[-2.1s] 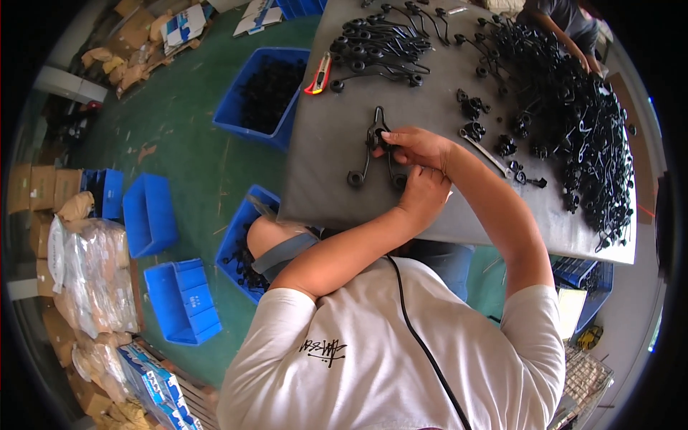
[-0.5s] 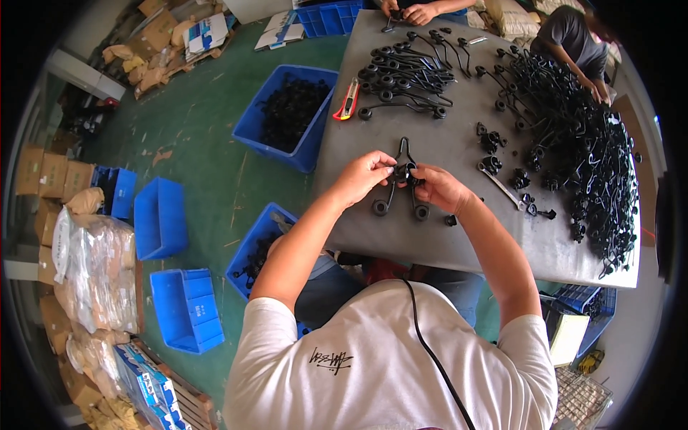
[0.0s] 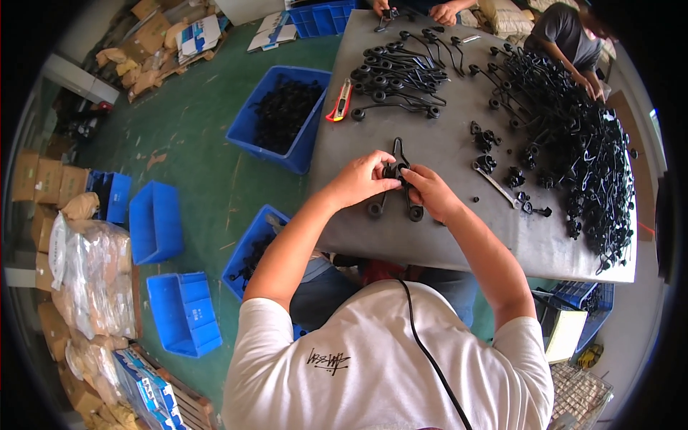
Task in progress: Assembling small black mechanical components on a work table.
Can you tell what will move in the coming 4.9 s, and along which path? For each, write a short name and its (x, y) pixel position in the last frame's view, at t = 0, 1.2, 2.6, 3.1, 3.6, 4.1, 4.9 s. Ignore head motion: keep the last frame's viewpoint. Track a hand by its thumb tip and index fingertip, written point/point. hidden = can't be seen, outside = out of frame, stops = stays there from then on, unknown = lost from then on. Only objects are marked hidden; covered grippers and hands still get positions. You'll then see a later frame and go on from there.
black wire spring frame: (397, 178) (400, 178) (447, 161) (467, 209) (438, 203) (464, 219) (458, 204)
left hand: (394, 180)/(391, 163) (397, 188)/(402, 163) (438, 190)/(437, 152) (436, 218)/(437, 203) (432, 214)/(428, 199) (458, 224)/(462, 205) (444, 207)/(442, 199)
right hand: (404, 170)/(398, 175) (404, 171)/(409, 165) (456, 170)/(459, 154) (474, 215)/(483, 202) (446, 210)/(456, 192) (477, 224)/(474, 209) (467, 210)/(472, 199)

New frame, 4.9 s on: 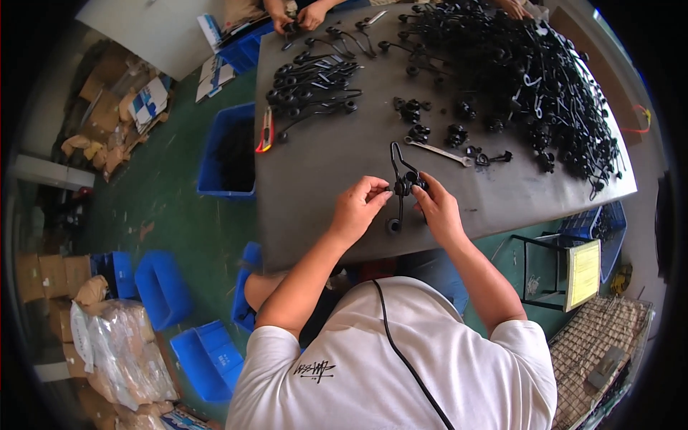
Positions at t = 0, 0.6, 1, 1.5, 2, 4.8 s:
black wire spring frame: (404, 185) (385, 188) (384, 189) (385, 188) (388, 188) (381, 190)
left hand: (387, 194)/(384, 187) (372, 198)/(367, 192) (373, 201)/(369, 191) (358, 200)/(352, 192) (367, 205)/(361, 198) (366, 198)/(362, 194)
right hand: (415, 188)/(420, 175) (394, 192)/(402, 173) (394, 193)/(402, 175) (394, 191)/(402, 175) (395, 190)/(403, 175) (390, 193)/(397, 174)

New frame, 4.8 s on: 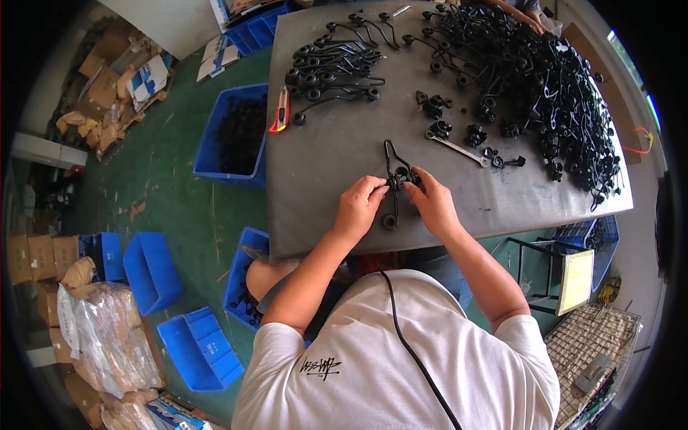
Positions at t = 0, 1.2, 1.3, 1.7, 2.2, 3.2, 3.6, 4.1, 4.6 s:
black wire spring frame: (399, 182) (397, 183) (397, 183) (396, 183) (397, 182) (397, 181) (399, 179) (385, 190) (367, 182)
silver wrench: (457, 148) (457, 148) (457, 148) (457, 148) (457, 148) (457, 148) (457, 148) (448, 142) (464, 170)
left hand: (384, 188)/(380, 184) (385, 192)/(384, 184) (385, 193)/(383, 184) (391, 191)/(383, 183) (382, 198)/(379, 185) (389, 187)/(381, 187) (390, 186)/(382, 186) (387, 163)/(376, 147) (368, 165)/(367, 169)
right hand: (408, 185)/(415, 168) (406, 187)/(413, 171) (406, 187)/(412, 172) (406, 187)/(412, 172) (405, 186)/(412, 171) (407, 186)/(416, 168) (406, 185)/(418, 163) (448, 155)/(447, 144) (451, 174)/(452, 170)

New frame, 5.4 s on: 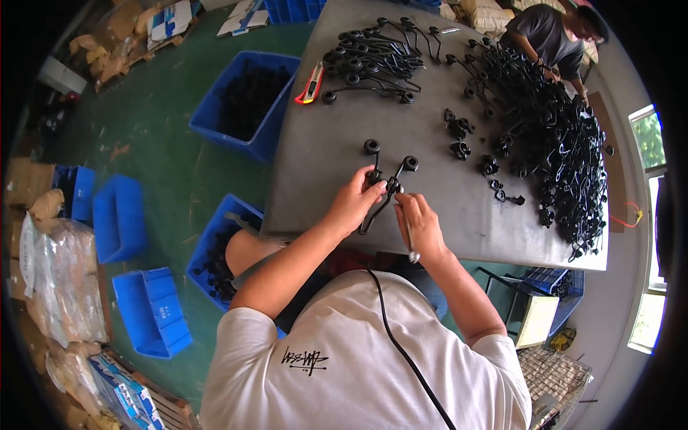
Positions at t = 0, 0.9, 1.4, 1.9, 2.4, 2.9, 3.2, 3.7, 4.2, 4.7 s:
black wire spring frame: (383, 186) (184, 217) hidden hidden hidden hidden hidden hidden hidden hidden
silver wrench: (407, 228) (438, 190) stops
black wire spring frame: hidden hidden hidden hidden hidden (413, 77) (406, 134) (354, 189) (334, 159) (338, 163)
black bolted clamp: (460, 150) (460, 150) (460, 150) hidden hidden hidden hidden (458, 147) (468, 153) (477, 158)
left hand: (382, 183)/(376, 170) (183, 225)/(177, 212) (203, 255)/(196, 251) (206, 288)/(196, 282) (212, 263)/(203, 253) (307, 157)/(290, 123) (374, 173)/(363, 126) (362, 192)/(345, 157) (341, 163)/(323, 134) (434, 232)/(438, 197)
right hand: (399, 208)/(400, 196) (439, 185)/(445, 184) (419, 94)/(424, 87) (397, 51)/(401, 50) (405, 41)/(405, 42) (452, 56)/(450, 57) (446, 114)/(442, 111) (447, 151)/(458, 140) (451, 154)/(465, 146) (465, 160)/(482, 150)

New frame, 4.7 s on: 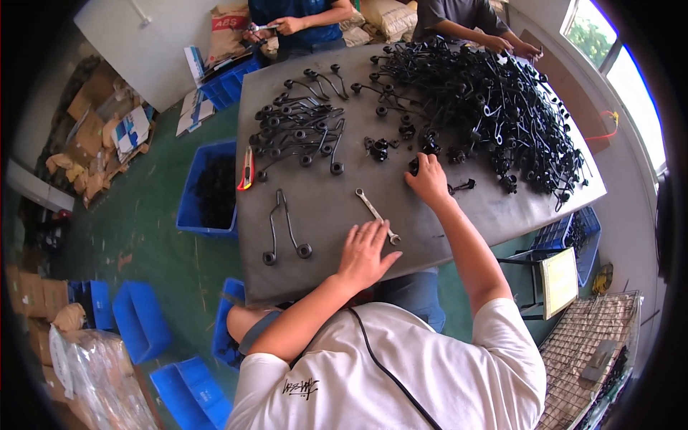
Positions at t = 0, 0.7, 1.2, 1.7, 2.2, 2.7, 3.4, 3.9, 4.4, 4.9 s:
black wire spring frame: (284, 228) (284, 228) (284, 228) (284, 228) (284, 228) (284, 228) (284, 228) (288, 226) (335, 230) (331, 232)
black bolted clamp: (415, 167) (399, 221) (406, 231) (405, 226) (397, 223) (380, 215) (364, 219) (337, 228) (281, 240) (272, 242)
left hand: (396, 253)/(386, 221) (366, 241)/(367, 222) (367, 241)/(371, 219) (357, 232)/(357, 215) (351, 230)/(351, 213) (361, 228)/(361, 210) (365, 228)/(364, 205) (289, 240)/(271, 223) (336, 251)/(320, 230) (327, 231)/(322, 225)
right hand: (407, 173)/(420, 156) (389, 232)/(384, 214) (375, 229)/(381, 228) (373, 228)/(376, 222) (367, 231)/(372, 222) (379, 225)/(379, 218) (388, 223)/(386, 204) (374, 225)/(368, 206) (354, 220)/(341, 205) (345, 224)/(332, 208)

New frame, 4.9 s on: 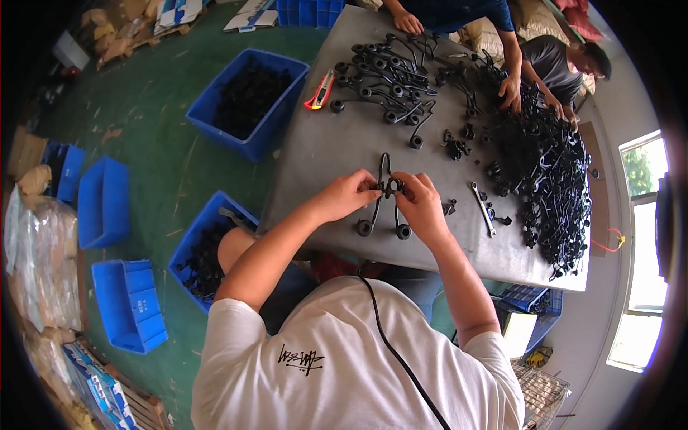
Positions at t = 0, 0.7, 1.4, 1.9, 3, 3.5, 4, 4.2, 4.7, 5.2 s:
small black clamp plate: (448, 207) (448, 207) (448, 207) (448, 207) (448, 207) (448, 207) (446, 212) (445, 210) (420, 208) (409, 201)
left hand: (378, 194)/(371, 185) (373, 200)/(376, 180) (379, 204)/(383, 180) (377, 203)/(383, 175) (380, 201)/(390, 174) (372, 206)/(358, 181) (377, 198)/(364, 182) (375, 190)/(361, 180) (378, 193)/(370, 194) (381, 195)/(373, 197)
right hand: (399, 196)/(394, 175) (395, 195)/(393, 176) (442, 215)/(444, 199) (434, 212)/(437, 203) (385, 190)/(392, 185) (407, 201)/(411, 188) (441, 212)/(451, 205) (444, 213)/(449, 210) (419, 210)/(419, 205) (405, 208)/(411, 194)

